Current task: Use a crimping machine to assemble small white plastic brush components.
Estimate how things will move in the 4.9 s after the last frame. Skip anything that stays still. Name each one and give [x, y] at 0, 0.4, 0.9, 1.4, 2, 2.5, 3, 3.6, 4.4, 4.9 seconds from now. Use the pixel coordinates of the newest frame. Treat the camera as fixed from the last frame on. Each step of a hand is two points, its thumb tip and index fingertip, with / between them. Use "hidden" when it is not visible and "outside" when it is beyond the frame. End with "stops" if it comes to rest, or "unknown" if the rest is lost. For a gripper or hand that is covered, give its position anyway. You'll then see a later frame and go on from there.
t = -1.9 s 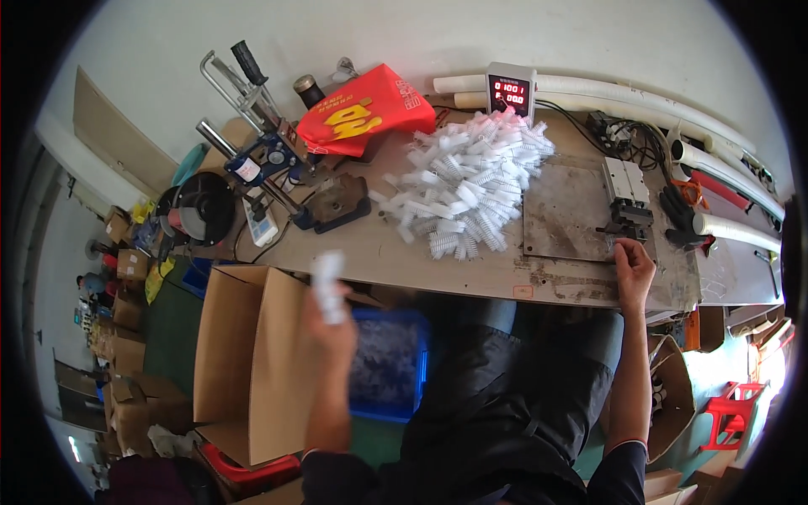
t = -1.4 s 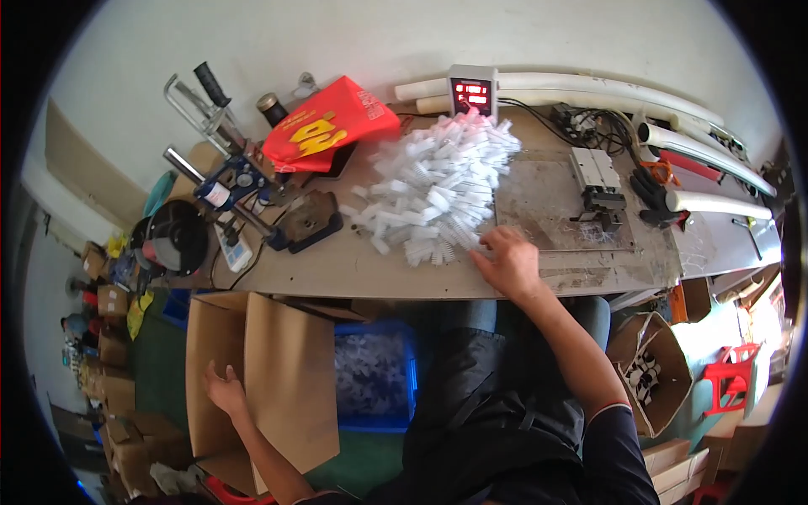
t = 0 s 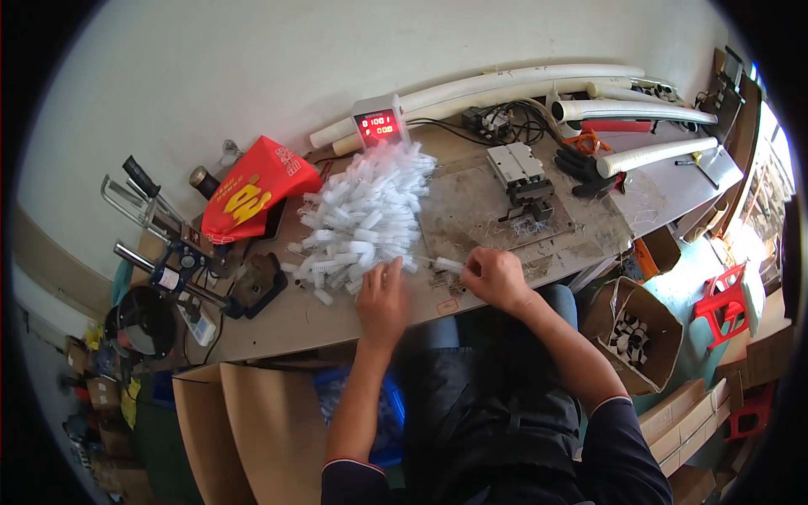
small white brush: [448, 265] [466, 259] [471, 256] [519, 244] [533, 218] [534, 217] [535, 217] [530, 214] [524, 209] [521, 204]
left hand: [400, 279]/[400, 258] [459, 280]/[469, 257] [474, 261]/[470, 252] [519, 239]/[519, 239] [483, 213]/[482, 211] [488, 214]/[487, 213] [486, 215]/[484, 211] [492, 220]/[485, 217] [498, 222]/[499, 217] [492, 227]/[496, 224]
right hand: [467, 269]/[474, 269] [483, 271]/[488, 268] [499, 256]/[504, 251] [530, 265]/[534, 267] [538, 232]/[541, 237] [540, 230]/[544, 236] [540, 230]/[544, 235] [534, 224]/[542, 236] [538, 221]/[542, 231] [537, 224]/[538, 212]

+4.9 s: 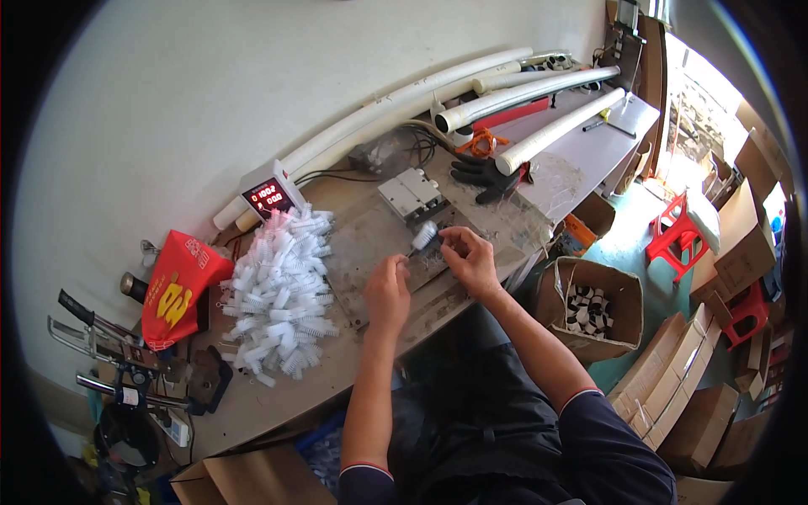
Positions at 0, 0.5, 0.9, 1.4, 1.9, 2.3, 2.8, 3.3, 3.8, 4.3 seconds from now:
small white brush: [424, 235] [434, 245] [431, 257] [380, 273] [274, 322] [242, 342] [394, 283] [416, 263] [382, 259] [390, 256]
small white brush: hidden hidden hidden hidden hidden hidden [417, 293] [437, 275] [443, 247] [443, 241]
left hand: [401, 267]/[404, 262] [406, 270]/[409, 263] [419, 270]/[417, 265] [386, 285]/[379, 281] [282, 321]/[270, 321] [251, 337]/[243, 339] [408, 284]/[402, 288] [429, 261]/[420, 267] [391, 252]/[387, 253] [397, 249]/[392, 251]
right hand: [446, 249]/[444, 236] [444, 245]/[443, 242] [439, 252]/[442, 253] [436, 255]/[440, 255] [432, 263]/[436, 259] [435, 263]/[438, 260] [430, 295]/[430, 290] [451, 289]/[452, 290] [456, 259]/[460, 260] [452, 254]/[458, 255]

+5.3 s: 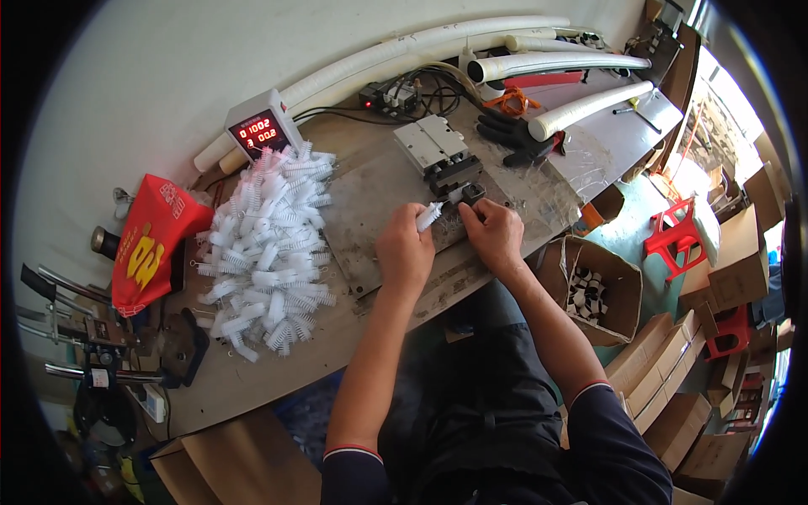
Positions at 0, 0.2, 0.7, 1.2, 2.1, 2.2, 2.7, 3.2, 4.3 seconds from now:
small white brush: [428, 216] [429, 215] [421, 213] [392, 224] [415, 231] [419, 231] [436, 201] [229, 321] [218, 382]
small white brush: hidden hidden [450, 196] [448, 208] [451, 214] [449, 217] [442, 224] hidden hidden
left hand: [425, 221]/[421, 211] [425, 217]/[421, 214] [413, 219]/[413, 209] [404, 217]/[401, 214] [410, 235]/[419, 218] [412, 236]/[419, 218] [426, 230]/[426, 215] [239, 312]/[235, 308] [228, 394]/[209, 385]
right hand: [463, 207]/[474, 217] [463, 206]/[473, 217] [471, 203]/[475, 208] [466, 215]/[466, 199] [462, 218]/[460, 210] [462, 217]/[462, 214] [467, 207]/[461, 212] [461, 215]/[459, 215] [458, 216]/[456, 218]

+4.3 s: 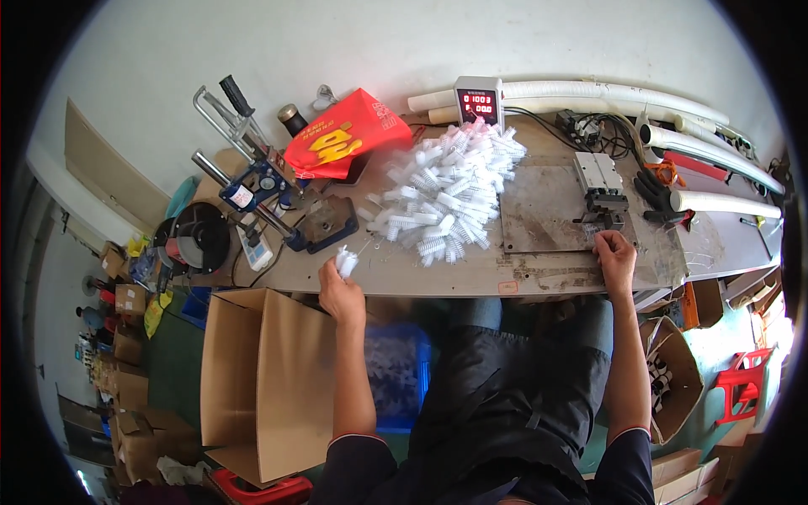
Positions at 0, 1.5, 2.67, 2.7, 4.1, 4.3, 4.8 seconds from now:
small white brush: [345, 261] [546, 206] [554, 212] [556, 214] [568, 243] [570, 244] [584, 254]
left hand: [344, 275]/[335, 259] [547, 212]/[551, 203] [547, 216]/[552, 202] [547, 218]/[552, 203] [555, 235]/[568, 227] [557, 235]/[570, 229] [568, 243]/[577, 233]
right hand: [599, 237]/[596, 239] [609, 251]/[609, 254] [606, 232]/[609, 242] [606, 232]/[608, 242] [615, 226]/[605, 227] [607, 231]/[604, 226] [601, 239]/[599, 230]

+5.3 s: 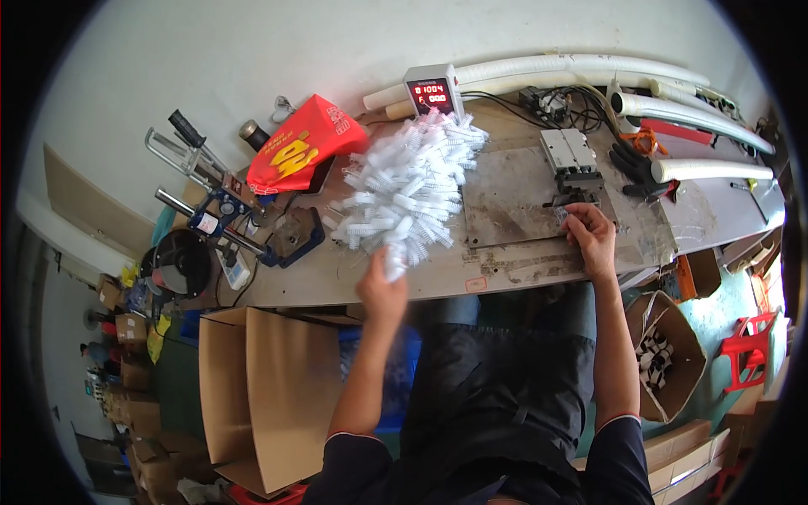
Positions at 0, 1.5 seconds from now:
small white brush: [395, 259] [348, 267]
left hand: [400, 258]/[390, 247] [348, 277]/[345, 260]

